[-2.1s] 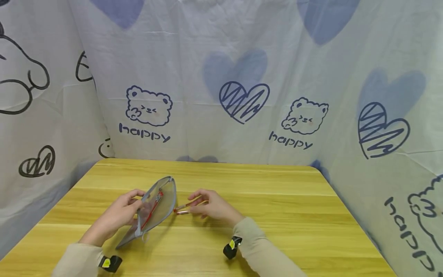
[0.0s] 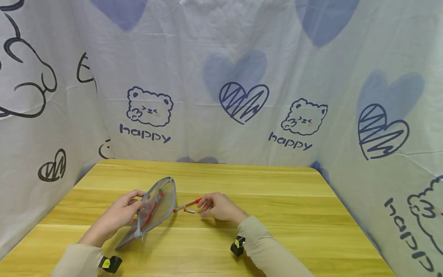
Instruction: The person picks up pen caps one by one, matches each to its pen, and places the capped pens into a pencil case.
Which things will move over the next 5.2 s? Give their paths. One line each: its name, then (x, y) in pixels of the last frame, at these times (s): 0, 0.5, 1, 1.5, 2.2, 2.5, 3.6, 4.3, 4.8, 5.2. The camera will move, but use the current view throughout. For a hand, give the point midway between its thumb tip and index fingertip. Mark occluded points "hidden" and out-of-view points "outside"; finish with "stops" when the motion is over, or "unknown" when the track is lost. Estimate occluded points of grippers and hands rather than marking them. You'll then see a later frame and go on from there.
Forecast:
red capped pen with clear barrel: (202, 214) (203, 216) (206, 215) (211, 216) (215, 216) (214, 215) (208, 204) (195, 200) (184, 201) (178, 201)
right hand: (199, 209) (201, 211) (204, 211) (206, 211) (210, 209) (210, 205) (203, 193) (192, 189) (183, 188) (177, 188)

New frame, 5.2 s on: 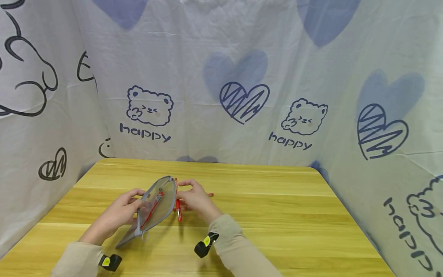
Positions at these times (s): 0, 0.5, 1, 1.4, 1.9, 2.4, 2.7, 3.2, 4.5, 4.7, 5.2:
red capped pen with clear barrel: (178, 200) (173, 202) (167, 203) (165, 203) (155, 208) stops
red capped pen with clear barrel: (210, 195) (210, 195) (210, 195) (210, 195) (210, 195) (210, 195) (210, 195) (210, 195) (210, 195) (194, 202) (197, 201)
right hand: (177, 188) (174, 189) (170, 190) (169, 188) (167, 189) (170, 190) (173, 188) (180, 187) (192, 189) (193, 190) (196, 192)

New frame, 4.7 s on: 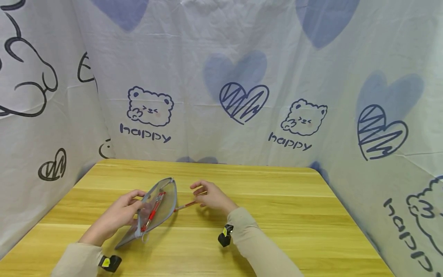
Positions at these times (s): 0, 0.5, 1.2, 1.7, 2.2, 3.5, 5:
red capped pen with clear barrel: (194, 202) (196, 201) (196, 205) (194, 203) (196, 206) (201, 200) (178, 196)
right hand: (193, 190) (196, 193) (195, 197) (193, 197) (194, 199) (198, 193) (174, 195)

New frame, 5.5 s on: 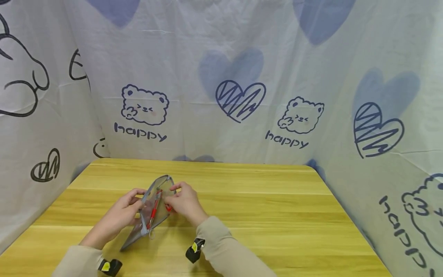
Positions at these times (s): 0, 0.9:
red capped pen with clear barrel: (166, 202) (160, 210)

